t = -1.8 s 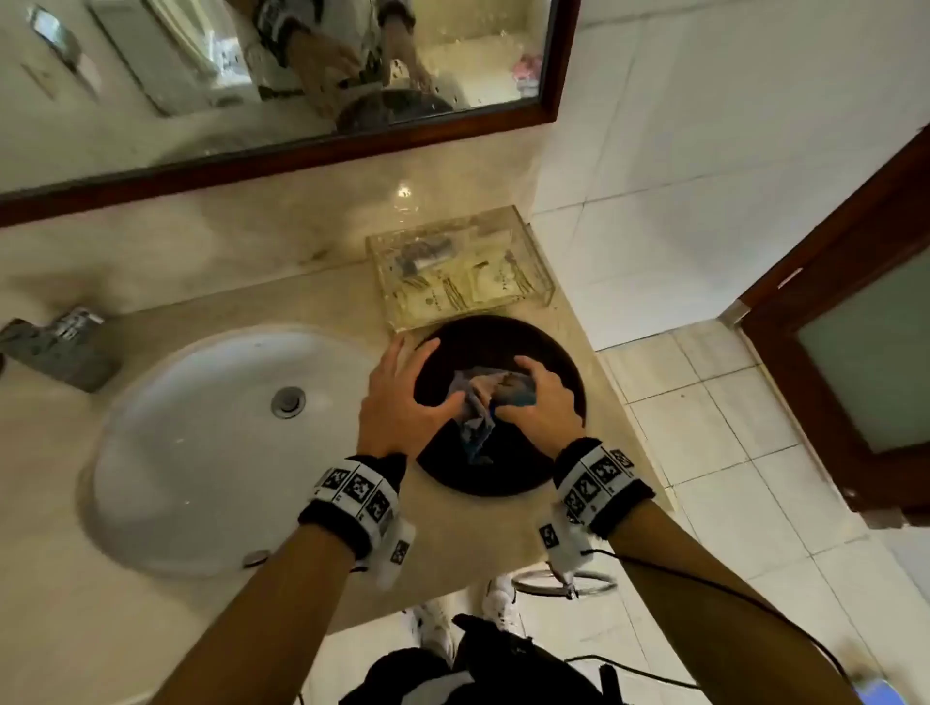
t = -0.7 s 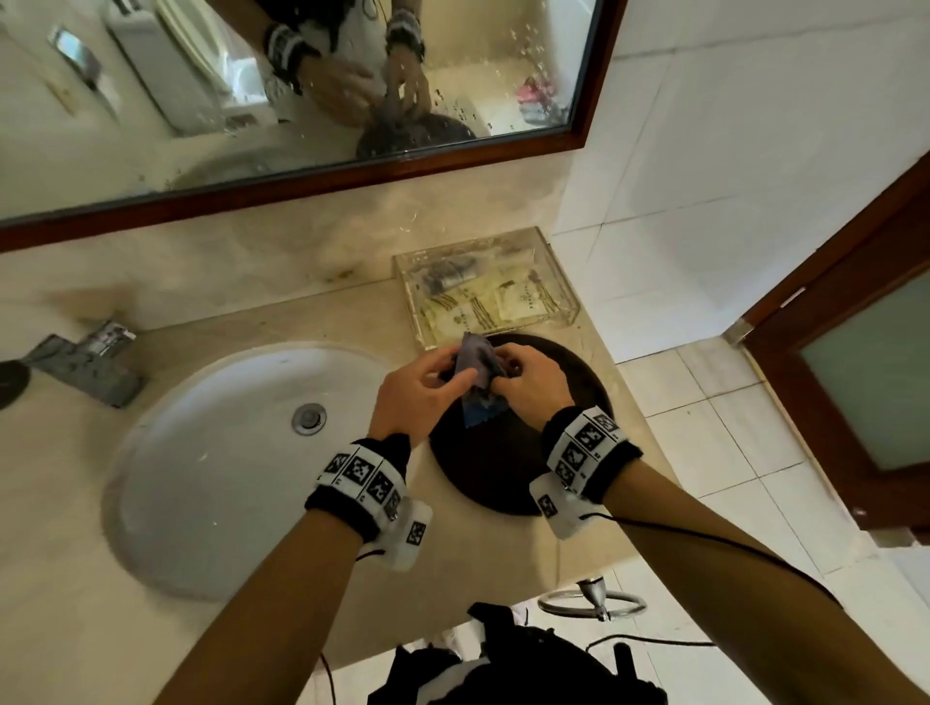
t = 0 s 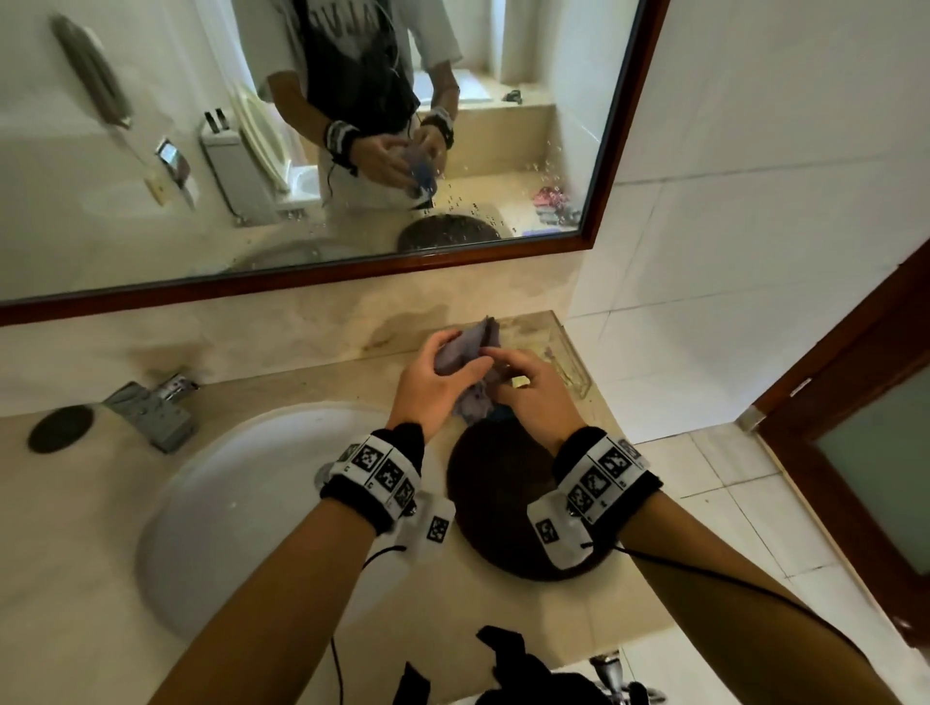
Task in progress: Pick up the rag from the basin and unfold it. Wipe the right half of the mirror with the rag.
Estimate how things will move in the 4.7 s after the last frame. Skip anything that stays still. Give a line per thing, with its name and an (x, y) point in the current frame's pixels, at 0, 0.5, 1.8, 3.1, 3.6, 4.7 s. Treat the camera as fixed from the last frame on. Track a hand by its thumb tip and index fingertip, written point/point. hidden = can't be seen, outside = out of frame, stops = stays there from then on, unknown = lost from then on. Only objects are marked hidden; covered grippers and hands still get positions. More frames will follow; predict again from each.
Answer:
pink and blue rag: (472, 363) (470, 348) (463, 242) (576, 26) outside outside
left hand: (491, 357)/(466, 332) (439, 323)/(444, 325) (445, 230)/(443, 227) outside outside outside
right hand: (492, 394)/(480, 353) (514, 356)/(499, 332) (456, 260)/(464, 227) (583, 15)/outside outside outside

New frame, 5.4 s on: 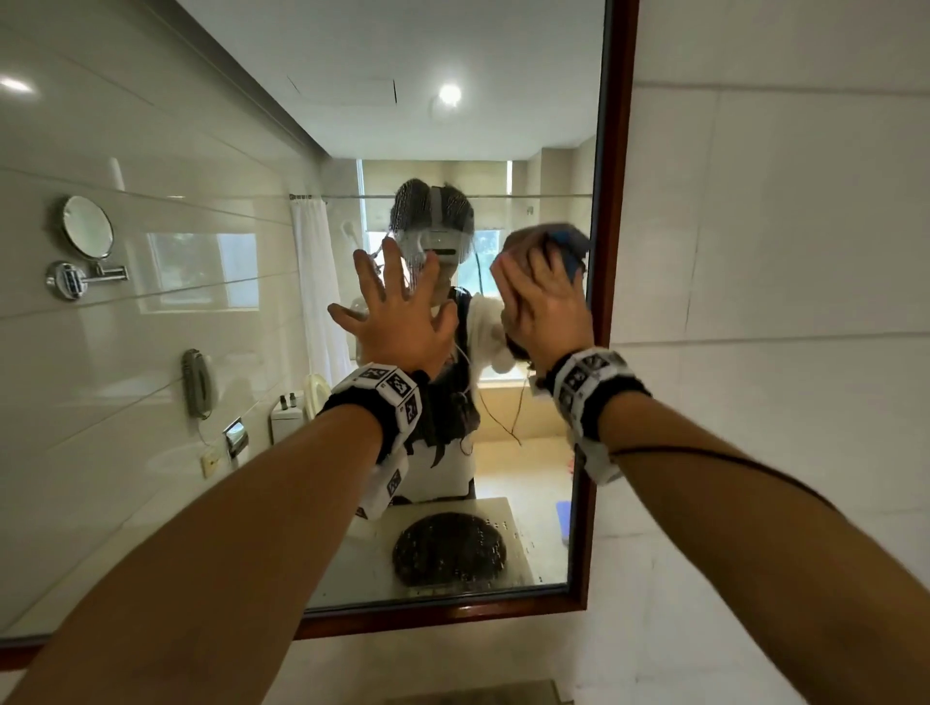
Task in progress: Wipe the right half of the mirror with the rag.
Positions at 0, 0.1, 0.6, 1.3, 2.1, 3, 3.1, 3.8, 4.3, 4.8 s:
pink and blue rag: (545, 266) (548, 235) (545, 287) (548, 304) (477, 380) (450, 354) (449, 389) (483, 329) (507, 400) (530, 329)
left hand: (452, 302)/(431, 253) (453, 303)/(430, 254) (454, 303)/(430, 254) (455, 305)/(430, 253) (420, 343)/(423, 296) (393, 352)/(389, 304) (387, 356)/(389, 305) (396, 361)/(394, 316) (402, 384)/(398, 342) (405, 385)/(399, 343)
right hand: (507, 298)/(504, 258) (514, 264)/(507, 229) (507, 319)/(503, 279) (506, 325)/(515, 279) (449, 431)/(434, 390) (420, 405)/(409, 367) (423, 440)/(407, 403) (455, 376)/(447, 336) (476, 443)/(472, 401) (490, 364)/(497, 319)

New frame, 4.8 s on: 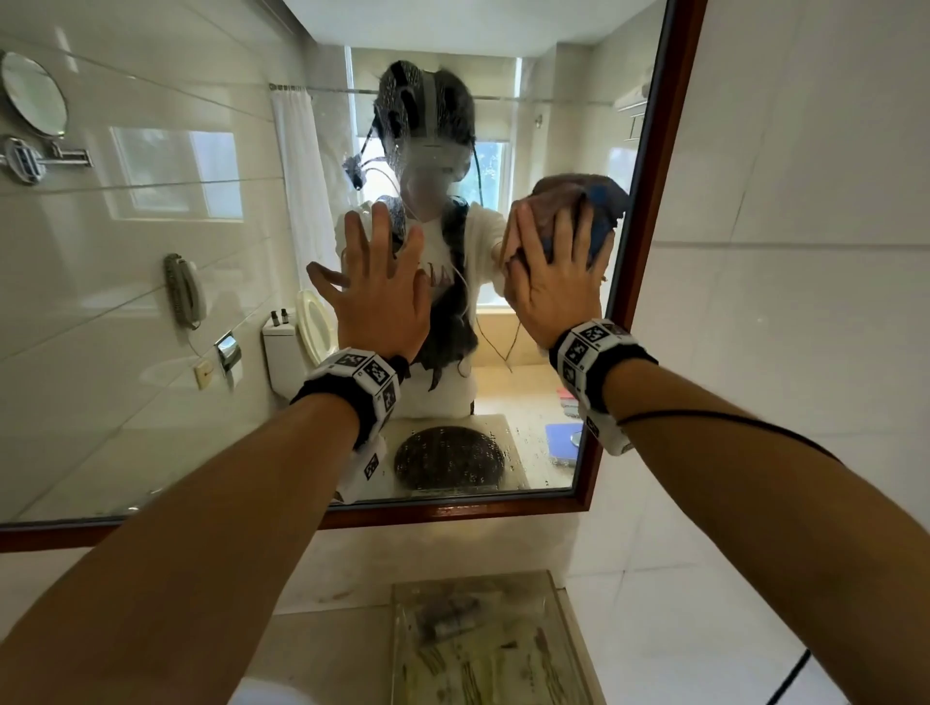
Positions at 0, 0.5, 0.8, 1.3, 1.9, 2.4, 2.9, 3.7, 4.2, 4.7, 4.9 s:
pink and blue rag: (565, 218) (552, 330) (560, 203) (558, 306) (581, 250) (563, 303) (521, 355) (494, 363) (516, 272) (494, 412) (495, 406)
left hand: (421, 278)/(415, 229) (448, 300)/(435, 249) (446, 302)/(437, 251) (449, 304)/(443, 258) (450, 308)/(446, 262) (450, 312)/(446, 266) (444, 318)/(440, 276) (422, 369)/(417, 313) (436, 349)/(414, 296) (431, 346)/(421, 295) (432, 349)/(424, 297)
right hand: (516, 258)/(527, 207) (507, 360)/(521, 316) (507, 242)/(520, 189) (510, 343)/(521, 296) (529, 283)/(545, 233) (511, 338)/(525, 293) (485, 400)/(484, 360) (461, 405)/(458, 364) (474, 322)/(476, 277) (485, 456)/(461, 421) (489, 452)/(461, 419)

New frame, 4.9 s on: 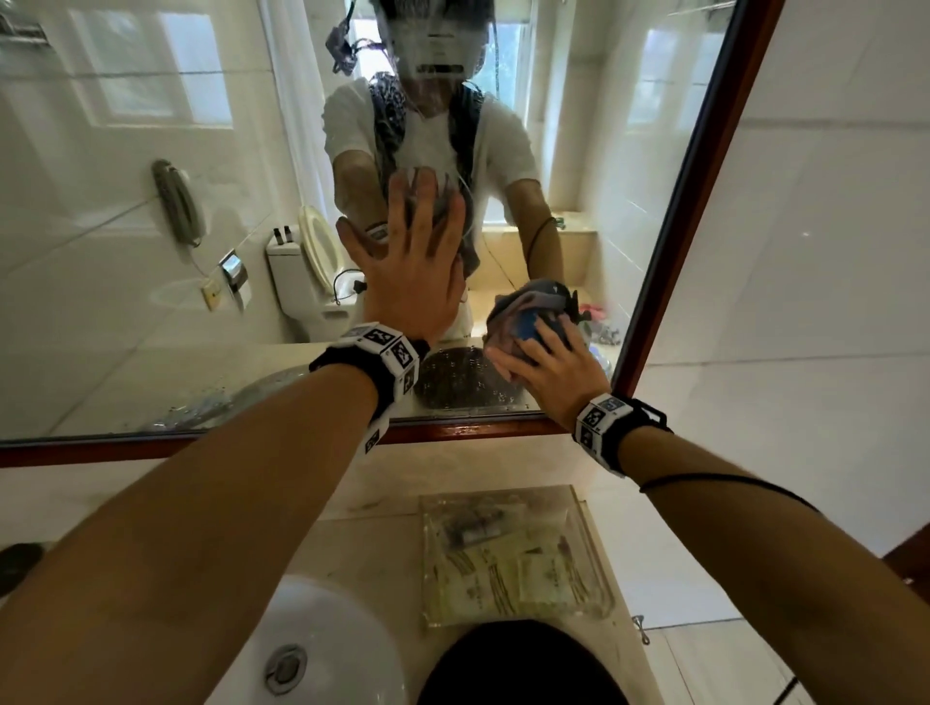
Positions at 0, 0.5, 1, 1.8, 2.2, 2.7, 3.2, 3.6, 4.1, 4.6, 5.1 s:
pink and blue rag: (529, 323) (535, 263) (585, 272) (597, 346) (600, 324) (551, 292) (552, 316) (592, 340) (580, 400) (536, 409) (478, 400)
left hand: (465, 256)/(456, 193) (465, 275)/(457, 220) (472, 295)/(461, 229) (509, 297)/(488, 234) (500, 305)/(487, 236) (468, 295)/(469, 241) (474, 312)/(469, 248) (485, 334)/(479, 271) (483, 338)/(483, 279) (462, 350)/(469, 302) (396, 342)/(407, 278)
right hand: (521, 372)/(492, 337) (499, 317)/(497, 273) (537, 321)/(549, 270) (545, 375)/(579, 340) (542, 346)/(585, 309) (494, 336)/(514, 287) (506, 364)/(515, 316) (528, 367)/(573, 326) (526, 397)/(575, 386) (509, 379)/(521, 387) (439, 393)/(476, 377)

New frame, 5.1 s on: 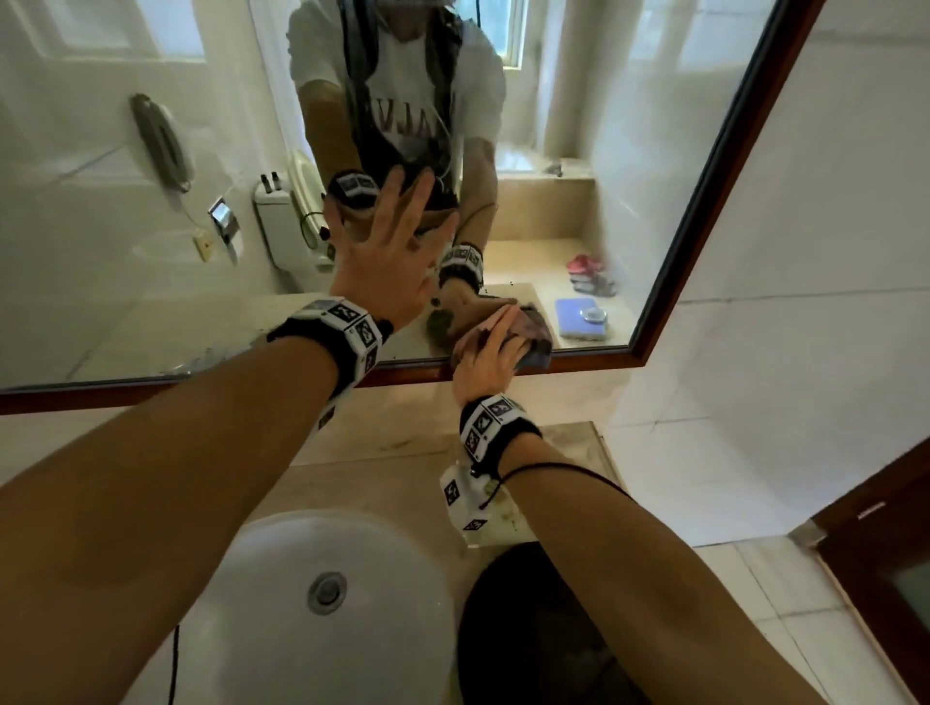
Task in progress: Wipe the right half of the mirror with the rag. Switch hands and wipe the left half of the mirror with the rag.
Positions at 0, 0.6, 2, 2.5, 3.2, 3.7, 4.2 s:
pink and blue rag: (511, 337) (558, 305) (454, 298) (542, 279) (436, 330) (526, 354) (430, 372)
left hand: (439, 277)/(451, 209) (436, 273)/(456, 211) (388, 260)/(413, 203) (372, 261)/(396, 209) (328, 258)/(358, 196) (339, 252)/(358, 195) (349, 272)/(360, 206)
right hand: (474, 331)/(509, 316) (527, 290)/(570, 279) (406, 321)/(428, 284) (496, 281)/(538, 253) (407, 371)/(397, 331) (501, 340)/(543, 334) (445, 356)/(471, 332)

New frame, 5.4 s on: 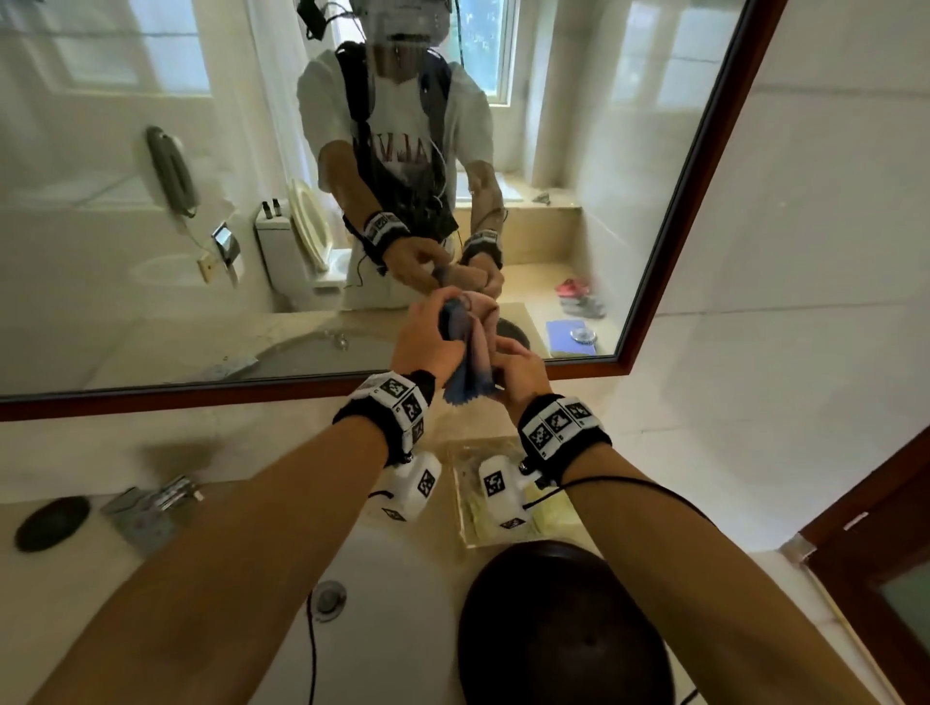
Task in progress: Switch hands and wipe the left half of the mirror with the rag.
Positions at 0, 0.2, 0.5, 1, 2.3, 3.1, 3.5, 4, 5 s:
pink and blue rag: (471, 346) (493, 340) (519, 325) (516, 314) (386, 342) (311, 364) (310, 334) (342, 376) (274, 361)
left hand: (454, 340)/(458, 297) (486, 351)/(488, 297) (504, 310)/(504, 306) (515, 324)/(513, 280) (389, 337)/(394, 316) (320, 346)/(304, 325) (311, 324)/(303, 292) (347, 377)/(346, 367) (292, 368)/(283, 345)
right hand: (484, 367)/(478, 345) (501, 354)/(487, 343) (539, 331)/(534, 326) (549, 303)/(571, 238) (392, 252)/(371, 205) (346, 277)/(376, 216) (348, 279)/(377, 219) stops

